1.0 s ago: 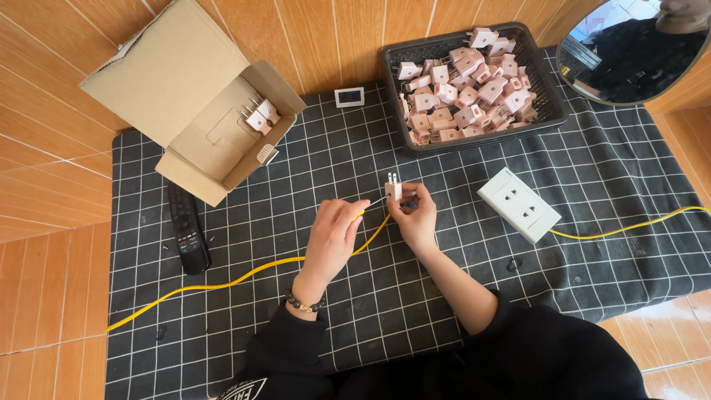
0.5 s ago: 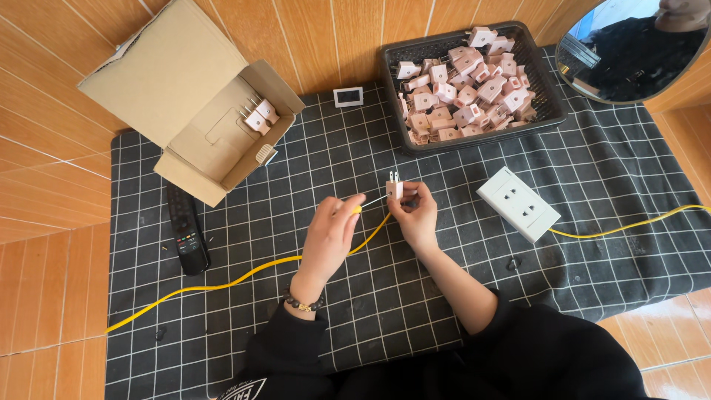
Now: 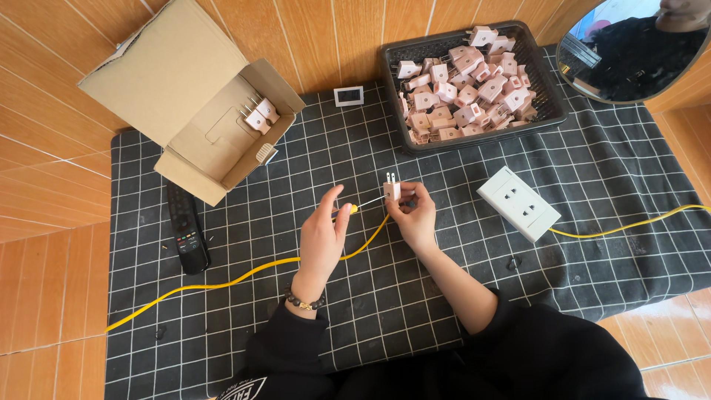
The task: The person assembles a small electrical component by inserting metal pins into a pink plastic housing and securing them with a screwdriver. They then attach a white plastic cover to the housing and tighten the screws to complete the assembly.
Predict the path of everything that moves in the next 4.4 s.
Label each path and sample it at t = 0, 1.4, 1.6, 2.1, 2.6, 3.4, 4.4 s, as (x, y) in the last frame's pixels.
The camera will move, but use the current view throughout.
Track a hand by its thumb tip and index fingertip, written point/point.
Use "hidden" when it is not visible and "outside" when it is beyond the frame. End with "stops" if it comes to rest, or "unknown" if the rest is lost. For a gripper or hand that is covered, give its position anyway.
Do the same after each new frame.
yellow-handled screwdriver: (354, 208) (318, 198) stops
pink plug with yellow cord: (392, 191) (393, 191) (394, 195) (410, 195) (399, 222) (381, 216) (369, 211)
white power socket strip: (519, 203) (519, 203) (519, 203) (519, 203) (519, 203) (514, 201) (378, 216)
left hand: (348, 204)/(341, 185) (318, 205)/(316, 188) (345, 203)/(347, 189) (402, 241)/(403, 225) (396, 248)/(410, 240) (381, 231)/(380, 218) (375, 216)/(374, 200)
right hand: (386, 202)/(400, 187) (392, 190)/(392, 179) (394, 193)/(396, 184) (411, 197)/(406, 172) (402, 215)/(391, 219) (485, 224)/(528, 187) (379, 244)/(377, 189)

